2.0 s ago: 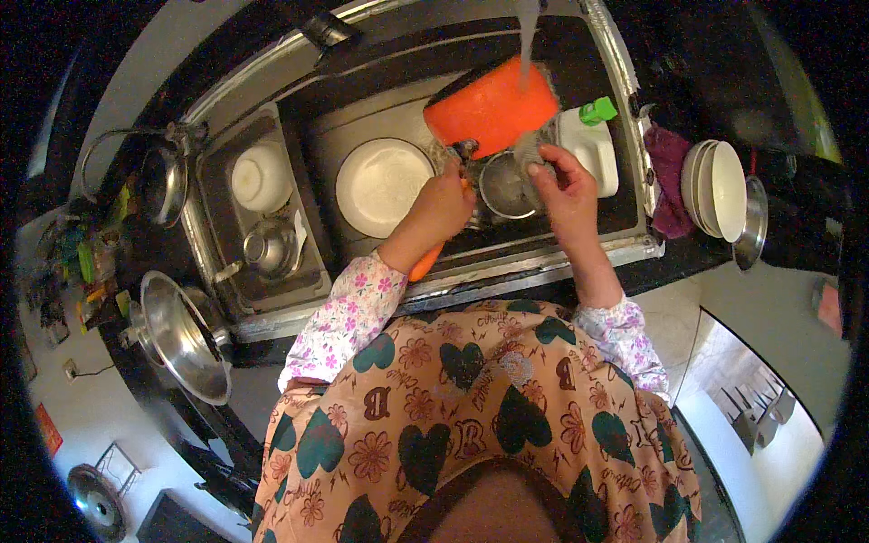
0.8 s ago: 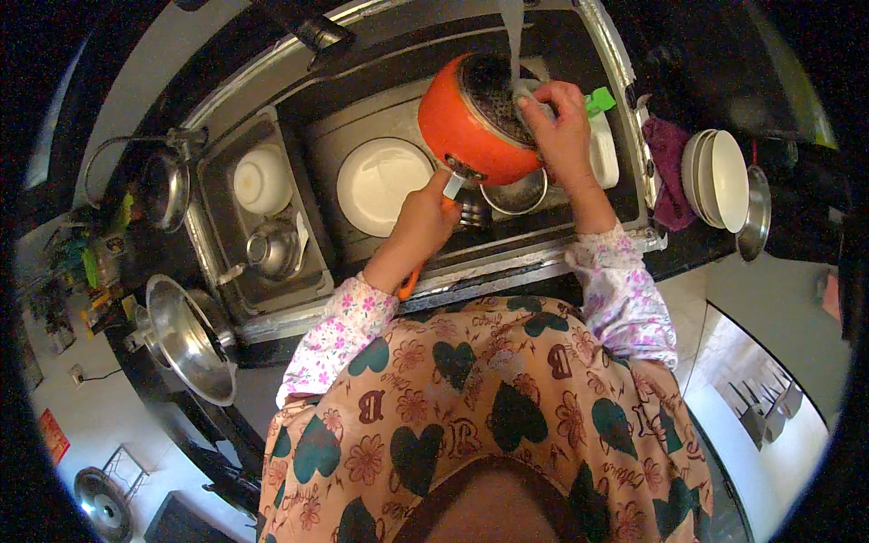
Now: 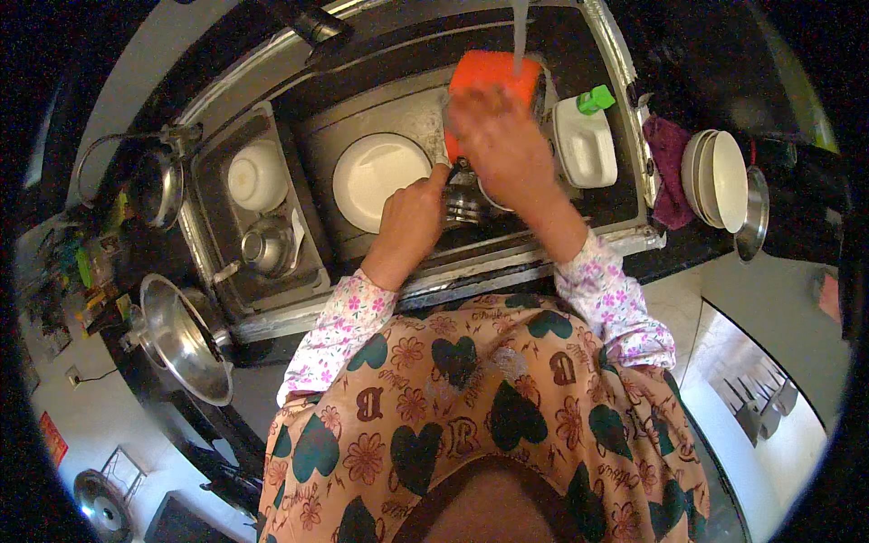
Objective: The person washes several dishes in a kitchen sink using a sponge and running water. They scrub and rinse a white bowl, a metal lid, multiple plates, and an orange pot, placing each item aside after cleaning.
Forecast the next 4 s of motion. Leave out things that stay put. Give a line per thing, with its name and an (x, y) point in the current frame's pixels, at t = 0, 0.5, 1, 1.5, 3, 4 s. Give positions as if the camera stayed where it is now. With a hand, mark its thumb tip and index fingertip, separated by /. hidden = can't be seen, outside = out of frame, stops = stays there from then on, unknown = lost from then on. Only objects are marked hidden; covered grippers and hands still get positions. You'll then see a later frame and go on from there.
orange saucepan: (494, 98) (475, 109) (500, 82) (491, 76) (495, 107) (502, 115)
left hand: (437, 197)/(440, 178) (449, 198)/(441, 168) (503, 139)/(510, 129) (506, 93)/(521, 105) (458, 187)/(460, 184) (385, 180)/(401, 158)
right hand: (473, 137)/(463, 109) (542, 182)/(541, 172) (509, 146)/(491, 155) (508, 131)/(522, 101) (525, 202)/(528, 195) (503, 167)/(492, 163)

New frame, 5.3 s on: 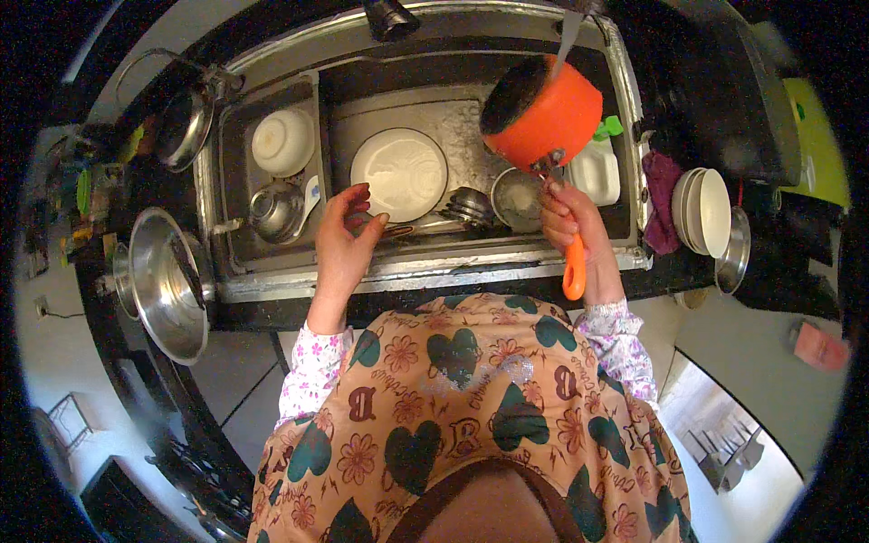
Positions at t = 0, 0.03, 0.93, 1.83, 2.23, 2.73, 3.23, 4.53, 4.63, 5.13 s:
orange saucepan: (542, 113) (538, 114) (517, 134) (276, 127) (252, 127) (251, 121) (264, 123) (204, 150) stops
small steel bowl: (276, 210) (276, 210) (276, 210) (276, 210) (287, 207) (273, 198) (264, 214) (461, 106) (457, 110) (462, 101)
left hand: (382, 218)/(364, 188) (379, 220)/(360, 190) (321, 274)/(303, 257) (291, 279)/(279, 269) (282, 227)/(287, 192) (275, 226)/(279, 185) (252, 229)/(243, 201) (428, 152)/(432, 142) (437, 146)/(436, 140) (440, 125)/(444, 114)
right hand: (558, 184)/(556, 189) (553, 187)/(552, 191) (557, 195)/(559, 172) (360, 160)/(359, 137) (330, 151)/(324, 134) (319, 169)/(305, 142) (326, 169)/(313, 147) (494, 129)/(492, 122) (501, 123)/(504, 112) (484, 133)/(471, 104)

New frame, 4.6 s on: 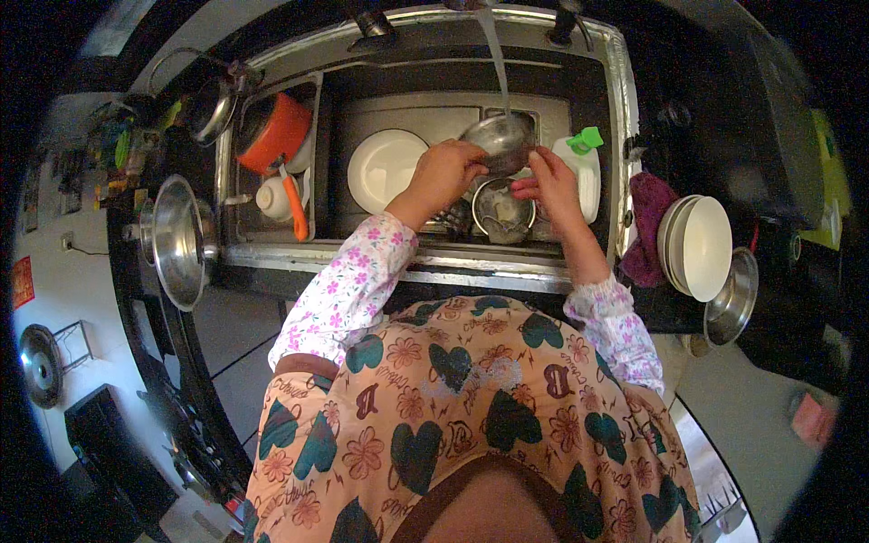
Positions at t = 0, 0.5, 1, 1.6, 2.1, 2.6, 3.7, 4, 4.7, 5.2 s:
small steel bowl: (497, 144) (503, 138) (508, 137) (512, 136) (505, 134) (496, 129) (510, 119) (506, 122) (495, 119) (496, 115)
left hand: (482, 170)/(480, 164) (488, 156)/(492, 148) (366, 53)/(357, 45) (386, 50)/(370, 40) (466, 143)/(479, 146) (473, 131)/(487, 130) (500, 169)/(513, 151) (496, 164)/(506, 136) (484, 145)/(457, 113) (473, 125)/(471, 85)
right hand: (530, 161)/(531, 151) (518, 166)/(513, 145) (528, 148)/(529, 149) (533, 146)/(531, 148) (536, 163)/(538, 167) (536, 142)/(520, 150) (523, 142)/(524, 132) (520, 150)/(538, 128) (495, 143)/(492, 134) (521, 124)/(517, 97)

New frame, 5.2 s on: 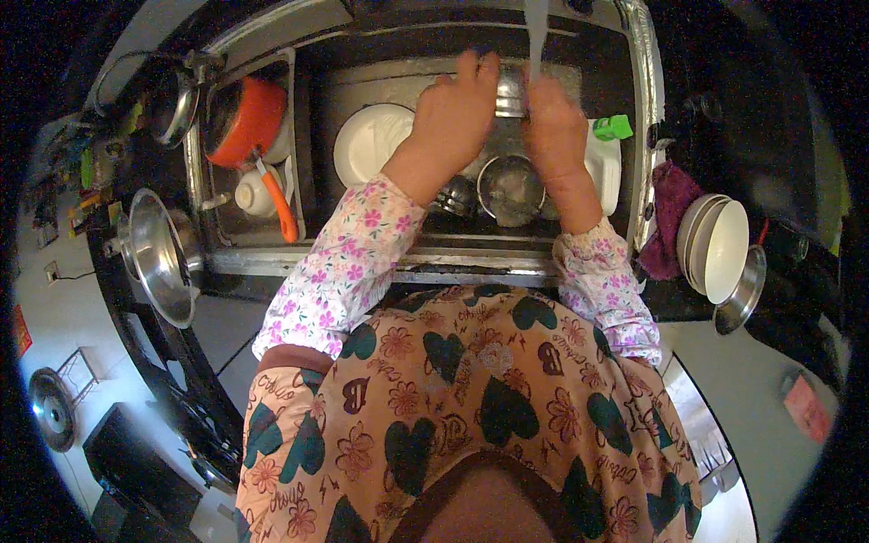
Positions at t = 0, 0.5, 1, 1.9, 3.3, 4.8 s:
small steel bowl: (508, 95) (511, 102) (519, 77) (525, 103) (528, 107) (202, 235)
left hand: (480, 107)/(477, 60) (477, 124)/(462, 74) (484, 95)/(485, 65) (522, 65)/(504, 65) (553, 98)/(516, 71) (216, 246)/(181, 241)
right hand: (535, 104)/(531, 73) (496, 120)/(500, 105) (539, 103)/(550, 73) (522, 96)/(541, 92) (558, 113)/(560, 99) (277, 196)/(265, 193)

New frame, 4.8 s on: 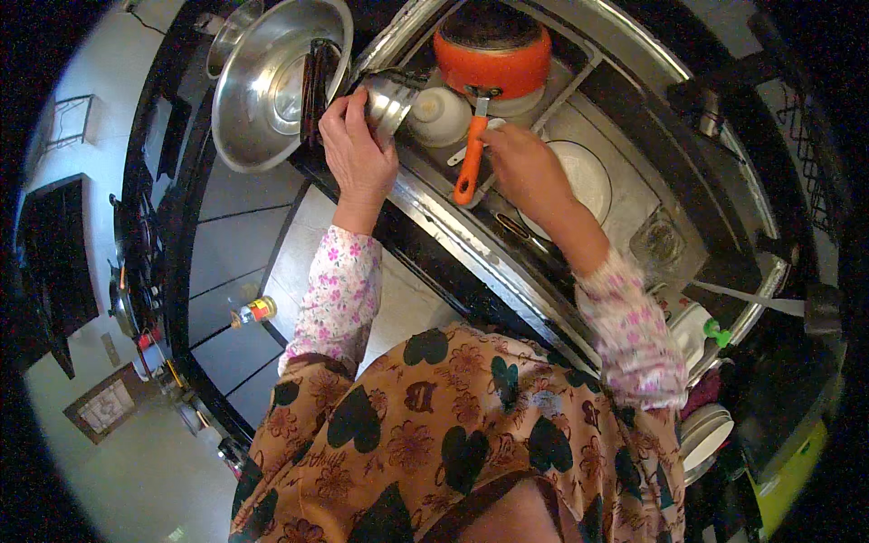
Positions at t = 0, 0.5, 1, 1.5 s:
small steel bowl: (384, 106) (381, 103) (393, 91) (428, 122)
small white bowl: (439, 115) (428, 121) (439, 126) (640, 227)
left hand: (380, 129)/(360, 89) (382, 130)/(353, 89) (399, 108)/(375, 70) (427, 128)/(399, 99)
right hand: (498, 157)/(487, 141) (429, 125)/(418, 111) (449, 142)/(438, 127) (643, 255)/(664, 245)

